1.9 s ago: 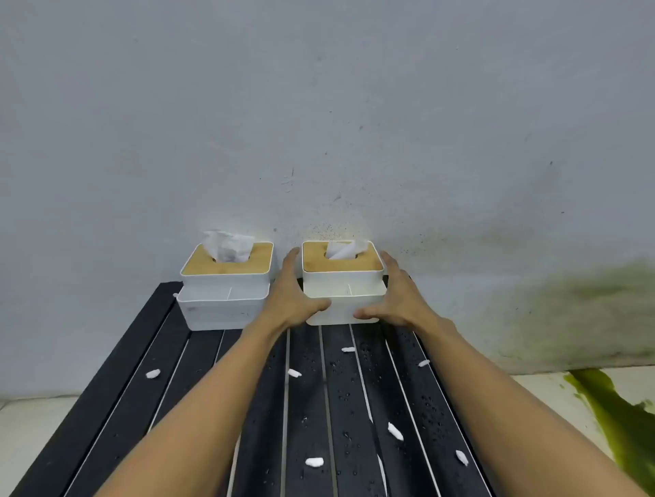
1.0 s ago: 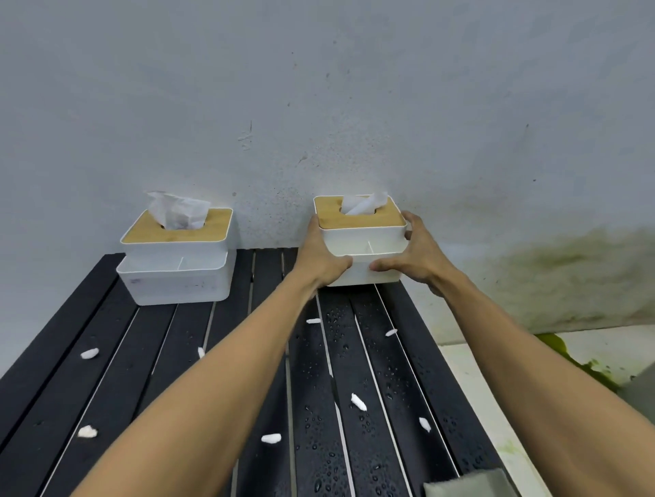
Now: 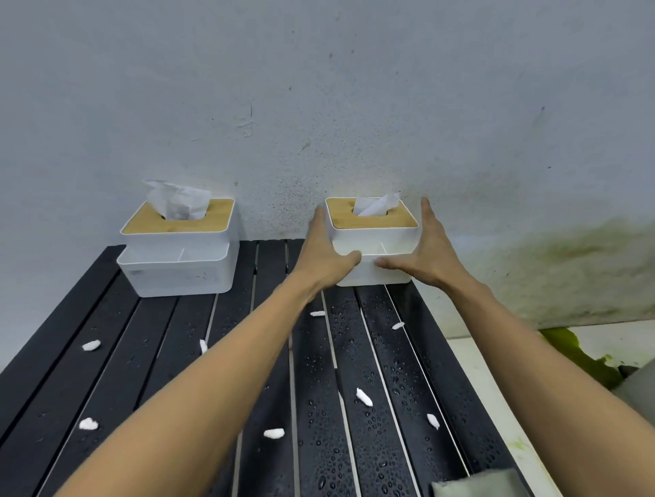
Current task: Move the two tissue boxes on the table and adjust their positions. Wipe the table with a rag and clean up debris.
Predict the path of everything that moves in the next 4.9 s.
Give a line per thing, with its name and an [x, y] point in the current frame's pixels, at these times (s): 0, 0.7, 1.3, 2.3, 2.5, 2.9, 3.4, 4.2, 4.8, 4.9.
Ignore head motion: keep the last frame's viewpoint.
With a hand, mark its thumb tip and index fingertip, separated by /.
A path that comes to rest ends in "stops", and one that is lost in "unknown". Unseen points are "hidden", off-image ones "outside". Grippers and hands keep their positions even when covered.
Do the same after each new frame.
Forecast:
white tissue box with wooden lid: [180, 248] [180, 245] [208, 231] [276, 244] stops
grey-green rag: [478, 486] hidden hidden hidden hidden hidden hidden outside [492, 460] [466, 416]
left hand: [359, 253]/[326, 204] [168, 261]/[111, 211] [197, 262]/[152, 200] [274, 271]/[230, 217] [273, 270]/[233, 217] [271, 268]/[231, 216] [257, 323]/[226, 256] outside/[184, 490] outside outside
right hand: [376, 261]/[424, 198] [180, 285]/[223, 204] [211, 273]/[240, 198] [282, 283]/[300, 219] [282, 279]/[298, 218] [283, 272]/[303, 212] [293, 313]/[326, 234] outside/[477, 479] [498, 486]/[500, 432] [474, 430]/[477, 390]

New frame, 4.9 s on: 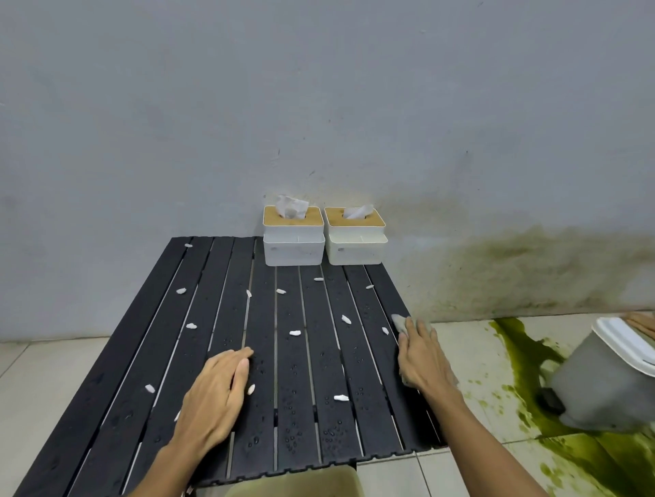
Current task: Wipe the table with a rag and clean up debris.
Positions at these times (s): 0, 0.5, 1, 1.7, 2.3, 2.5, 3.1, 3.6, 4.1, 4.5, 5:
grey-green rag: [411, 343] [351, 336] [361, 317] [379, 291] [374, 288] [379, 287] [347, 283] [303, 284] [339, 288] [281, 280] [282, 275]
white paper scrap: [346, 320] [322, 332] [309, 323] stops
white paper scrap: [385, 330] [348, 349] [342, 359] stops
white paper scrap: [369, 286] [369, 286] [369, 286] [369, 286] [369, 286] [369, 286] [333, 302] [330, 326] [326, 355] stops
white paper scrap: [318, 279] [318, 279] [318, 279] [318, 279] [318, 279] [318, 279] [318, 279] [293, 287] [313, 357] stops
left hand: [242, 360]/[253, 349] [244, 360]/[254, 348] [256, 330]/[256, 323] [259, 328]/[259, 322] [257, 325]/[260, 322] [261, 320]/[260, 315] [261, 318]/[260, 313] [262, 316]/[261, 312] [261, 317]/[260, 313] [256, 317]/[252, 308] [250, 315]/[245, 298]
right hand: [406, 332]/[412, 317] [357, 330]/[340, 316] [345, 308]/[345, 296] [374, 278]/[373, 281] [373, 267]/[370, 262] [366, 280]/[379, 269] [335, 274]/[341, 263] [300, 285]/[296, 273] [339, 272]/[331, 276] [278, 280]/[274, 270] [283, 260]/[279, 263]

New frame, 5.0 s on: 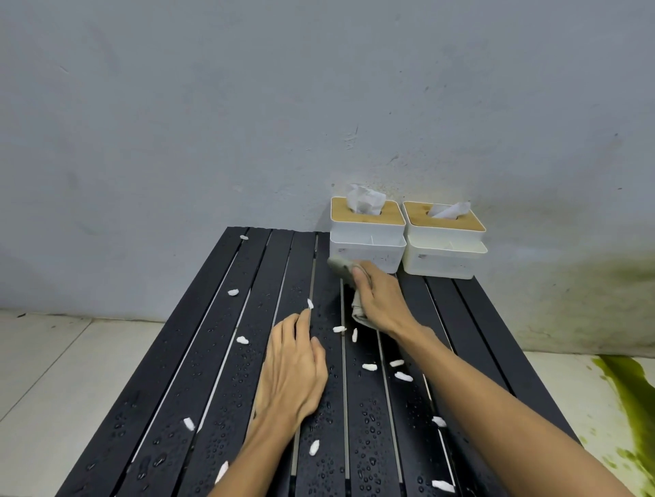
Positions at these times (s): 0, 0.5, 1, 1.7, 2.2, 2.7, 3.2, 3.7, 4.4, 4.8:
cream tissue box with wooden lid: [443, 240] [443, 240] [443, 240] [443, 240] [443, 240] [443, 240] [443, 240] [443, 240] [453, 227] [459, 201]
grey-green rag: [354, 286] [333, 335] [326, 288] [377, 320] [343, 339] [482, 323] [456, 319] [456, 318] [443, 311] [424, 279]
left hand: [315, 337]/[307, 312] [305, 327]/[296, 300] [305, 327]/[297, 306] [304, 338]/[303, 317] [294, 339]/[299, 306] [323, 326]/[320, 308] [414, 282]/[416, 254] [417, 262]/[426, 236] [423, 239]/[438, 220] [430, 214]/[438, 191]
right hand: [357, 267]/[350, 270] [330, 344]/[313, 330] [322, 281]/[316, 278] [375, 303]/[361, 298] [341, 356]/[325, 337] [483, 287]/[466, 287] [441, 324]/[437, 300] [443, 326]/[437, 301] [440, 320]/[431, 293] [421, 282]/[420, 273]

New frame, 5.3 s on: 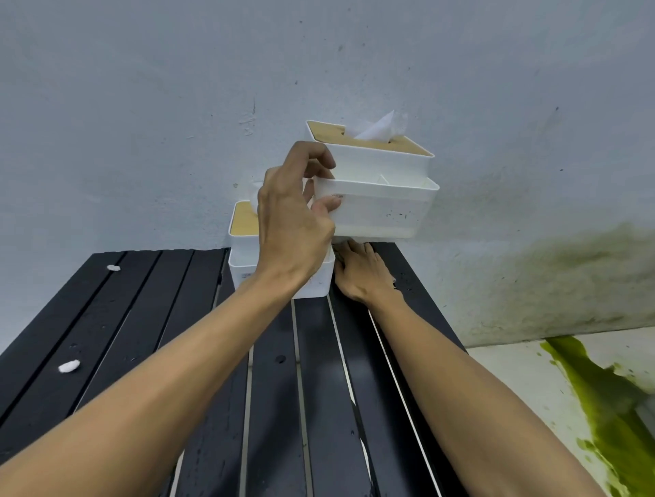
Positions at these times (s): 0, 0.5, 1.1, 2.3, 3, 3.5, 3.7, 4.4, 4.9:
cream tissue box with wooden lid: [370, 182] [373, 173] [372, 174] [388, 190] [397, 209] [386, 236] [388, 238] [382, 244] [383, 244]
grey-green rag: [351, 256] [351, 283] [368, 272] [390, 305] [382, 339] stops
left hand: [332, 199]/[330, 163] [335, 192]/[327, 160] [333, 196]/[327, 162] [355, 208]/[349, 178] [370, 228]/[365, 206] [365, 260]/[368, 242] [367, 261]/[371, 243] [362, 271]/[360, 247] [347, 271]/[337, 237]
right hand: [336, 261]/[335, 254] [347, 294]/[342, 270] [372, 290]/[366, 271] [389, 311]/[384, 287] [391, 362]/[374, 326] [394, 367]/[373, 332] stops

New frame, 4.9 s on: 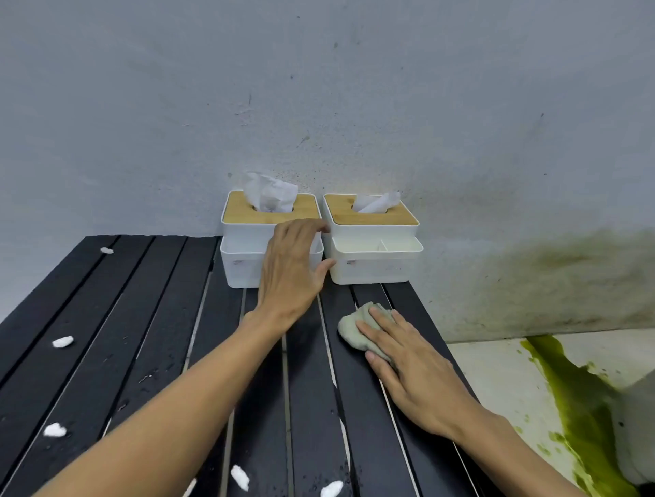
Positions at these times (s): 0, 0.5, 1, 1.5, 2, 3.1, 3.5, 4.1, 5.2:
white tissue box with wooden lid: [266, 237] [273, 238] [253, 205] [227, 174] [198, 153] [213, 180] [217, 195] [268, 238] [280, 241]
grey-green rag: [364, 328] [359, 327] [289, 304] [281, 246] [237, 267] [259, 252] [215, 349] [321, 334] [232, 328]
left hand: [334, 261]/[325, 229] [247, 272]/[234, 241] [223, 237]/[198, 209] [183, 203]/[149, 168] [149, 184]/[100, 145] [165, 216]/[122, 180] [181, 231]/[141, 196] [240, 267]/[221, 247] [100, 286]/[104, 259]
right hand: [373, 354]/[356, 318] [366, 355]/[353, 319] [282, 319]/[279, 290] [271, 249]/[280, 242] [233, 269]/[237, 257] [260, 251]/[263, 248] [234, 363]/[213, 334] [337, 355]/[322, 319] [227, 344]/[226, 307]

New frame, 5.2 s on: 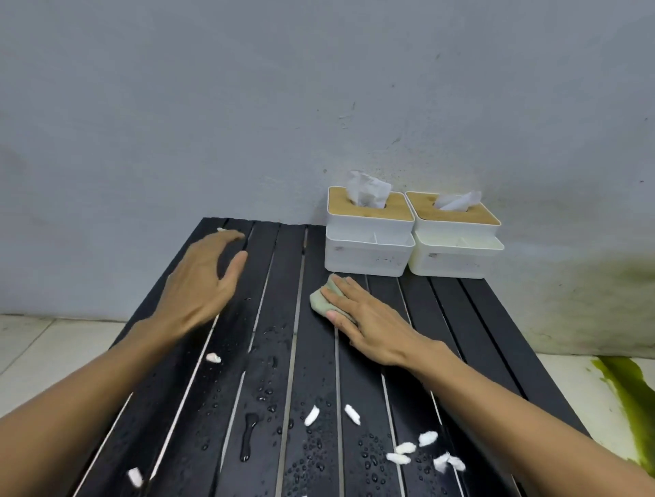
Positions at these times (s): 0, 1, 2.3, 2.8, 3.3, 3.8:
grey-green rag: [332, 300] [252, 316] [221, 226] [223, 266] [183, 251] [192, 315]
white paper scrap: [221, 230] [221, 230] [210, 230] [179, 276] stops
left hand: [243, 254]/[242, 234] [169, 302]/[173, 277] [162, 297]/[165, 269] [159, 296]/[145, 258] [159, 294]/[143, 258] [130, 278]/[121, 252]
right hand: [330, 313]/[325, 283] [260, 333]/[243, 303] [218, 214]/[216, 225] [207, 243]/[197, 251] [168, 247]/[171, 248] [156, 293]/[152, 309]

